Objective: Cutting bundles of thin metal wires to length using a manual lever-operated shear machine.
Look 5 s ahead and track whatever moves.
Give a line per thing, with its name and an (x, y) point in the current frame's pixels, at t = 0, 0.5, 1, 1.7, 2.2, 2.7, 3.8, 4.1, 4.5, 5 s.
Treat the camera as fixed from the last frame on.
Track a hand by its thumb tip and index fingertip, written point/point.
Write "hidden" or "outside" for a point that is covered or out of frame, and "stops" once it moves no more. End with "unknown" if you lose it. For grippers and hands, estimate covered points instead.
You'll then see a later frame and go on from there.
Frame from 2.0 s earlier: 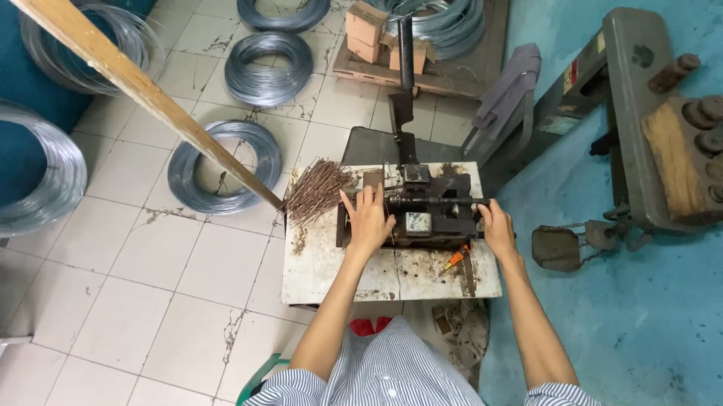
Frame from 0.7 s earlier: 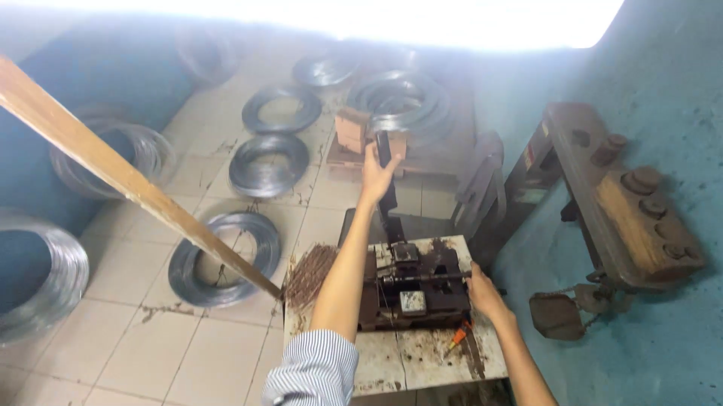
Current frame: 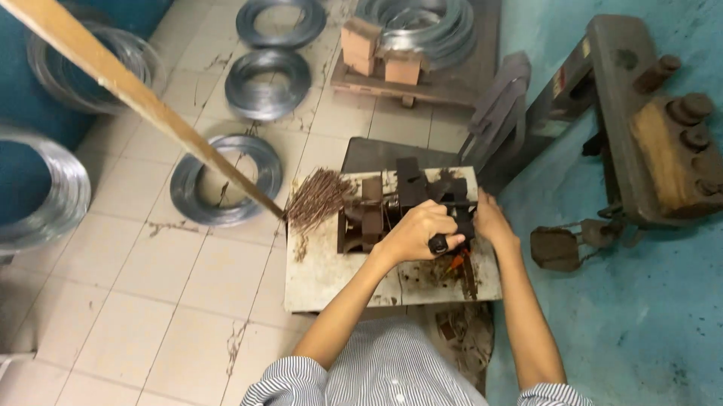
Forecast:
black machine lever: (423, 212) (421, 225) (423, 225) (418, 222) (415, 227) (416, 225) stops
black metal crank handle: (479, 210) (471, 206) (481, 210) (476, 234) (486, 177) (472, 209) (473, 181) (474, 213) (488, 236) (479, 169)
left hand: (463, 235)/(438, 244) (452, 279)/(441, 278) (454, 282)/(442, 281) (449, 282)/(436, 279) (441, 282)/(430, 286) (445, 286)/(432, 283) (450, 305)/(434, 282) (450, 297)/(435, 285) (444, 290)/(432, 283) (445, 291)/(430, 284)
right hand: (476, 214)/(480, 189) (468, 208)/(468, 189) (475, 222)/(490, 189) (483, 271)/(481, 259) (508, 160)/(507, 140) (468, 200)/(468, 189) (481, 161)/(477, 146) (472, 230)/(470, 218) (518, 276)/(505, 270) (495, 141)/(493, 130)

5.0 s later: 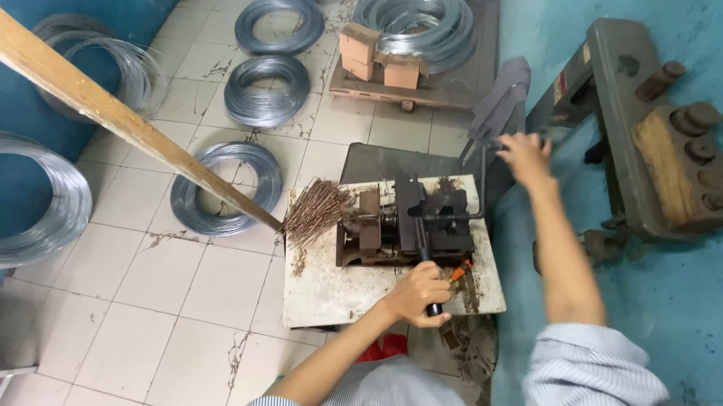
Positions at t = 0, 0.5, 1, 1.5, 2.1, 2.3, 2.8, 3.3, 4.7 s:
black metal crank handle: (482, 180) (480, 222) (499, 249) (487, 181) (484, 227) (487, 248) (510, 208) (486, 180) (498, 175)
left hand: (450, 314)/(435, 305) (446, 304)/(435, 304) (442, 304)/(432, 304) (447, 306)/(436, 304) (453, 304)/(443, 304) (452, 303)/(443, 302) (445, 303)/(437, 304) (447, 301)/(439, 303) (448, 298)/(441, 299)
right hand: (499, 153)/(497, 140) (491, 235)/(478, 223) (539, 289)/(538, 294) (505, 152)/(501, 140) (485, 250)/(480, 238) (499, 286)/(492, 272) (548, 211)/(540, 206) (501, 155)/(497, 138) (515, 151)/(515, 136)

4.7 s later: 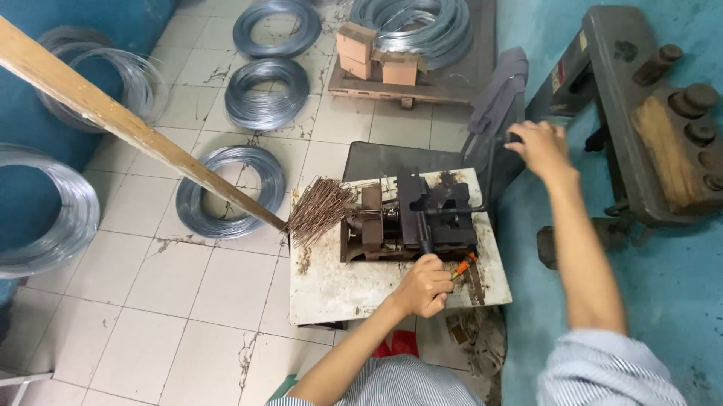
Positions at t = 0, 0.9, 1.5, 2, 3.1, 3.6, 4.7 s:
black machine lever: (423, 230) (421, 230) (423, 220) (418, 139) (396, 113) stops
black metal crank handle: (491, 171) (478, 219) (503, 235) (503, 235) (503, 235) (491, 226) (480, 227)
left hand: (443, 295)/(436, 295) (445, 295)/(437, 295) (445, 259)/(440, 267) (407, 98)/(433, 110) (410, 159)/(409, 140) (448, 218)/(447, 209) (438, 243)/(428, 231)
right hand: (508, 146)/(508, 132) (476, 233)/(475, 222) (442, 247)/(430, 215) (416, 139)/(412, 131) (440, 165)/(438, 157) (484, 221)/(473, 207) (477, 242)/(477, 225)

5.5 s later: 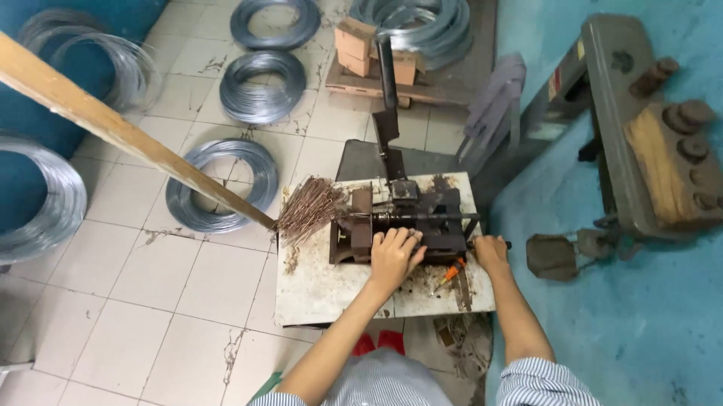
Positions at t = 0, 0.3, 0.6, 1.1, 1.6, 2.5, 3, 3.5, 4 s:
short copper-colored wire piece: hidden hidden hidden hidden hidden (369, 213) (368, 213) (382, 203) (329, 226)
left hand: (425, 245)/(418, 237) (426, 243)/(420, 235) (420, 220)/(416, 211) (420, 227)/(414, 214) (419, 223)/(417, 202) (359, 216)/(355, 212) (356, 212)/(354, 211) (388, 215)/(387, 210) (340, 218)/(338, 223)
right hand: (479, 247)/(478, 250) (479, 234)/(475, 229) (485, 201)/(470, 203) (470, 209)/(464, 217) (493, 206)/(483, 215) (386, 217)/(386, 216) (380, 219)/(381, 214) (400, 216)/(393, 206) (392, 214)/(389, 212)

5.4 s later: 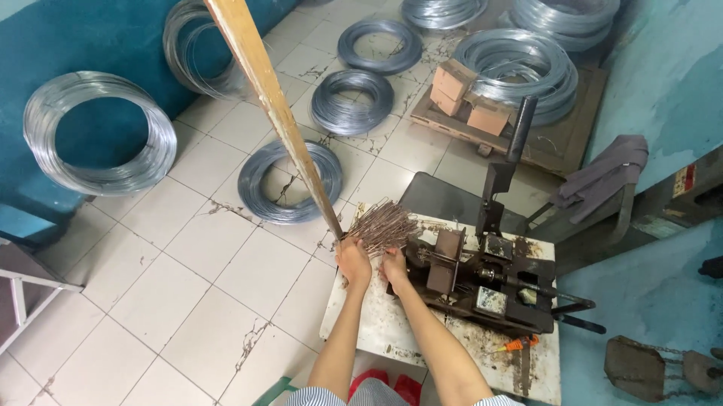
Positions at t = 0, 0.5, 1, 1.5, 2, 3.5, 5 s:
short copper-colored wire piece: hidden hidden (368, 240) (380, 217) (373, 188) (472, 261) (453, 262)
left hand: (361, 240)/(359, 242) (357, 252)/(359, 251) (364, 245)/(366, 241) (379, 217)/(379, 210) (371, 183)/(369, 178) (453, 254)/(450, 264) (441, 262)/(444, 259)
right hand: (385, 256)/(385, 251) (381, 230)/(381, 226) (381, 232)/(374, 228) (383, 232)/(393, 221) (371, 250)/(370, 234) (495, 273)/(494, 271) (471, 271)/(470, 272)

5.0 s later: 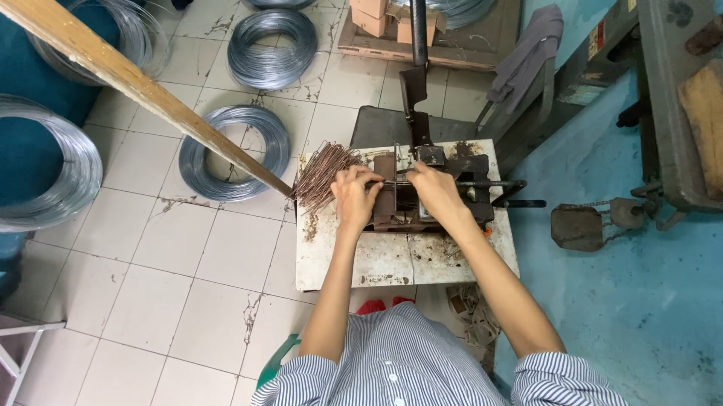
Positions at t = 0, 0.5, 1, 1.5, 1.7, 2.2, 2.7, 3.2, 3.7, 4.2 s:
left hand: (380, 185)/(383, 182) (382, 188)/(388, 189) (389, 188)/(388, 182) (388, 189)/(388, 184) (388, 188)/(387, 185) (396, 184)/(391, 182) (399, 208)/(394, 175) (398, 209)/(399, 185) (399, 208)/(400, 189) (400, 208)/(397, 182)
right hand: (411, 185)/(410, 186) (434, 192)/(437, 195) (431, 195)/(430, 194) (407, 220)/(404, 212) (396, 230)/(397, 213) (394, 231)/(398, 211) (391, 244)/(398, 216) (437, 238)/(436, 225) (497, 196)/(521, 181) (495, 192)/(496, 191)

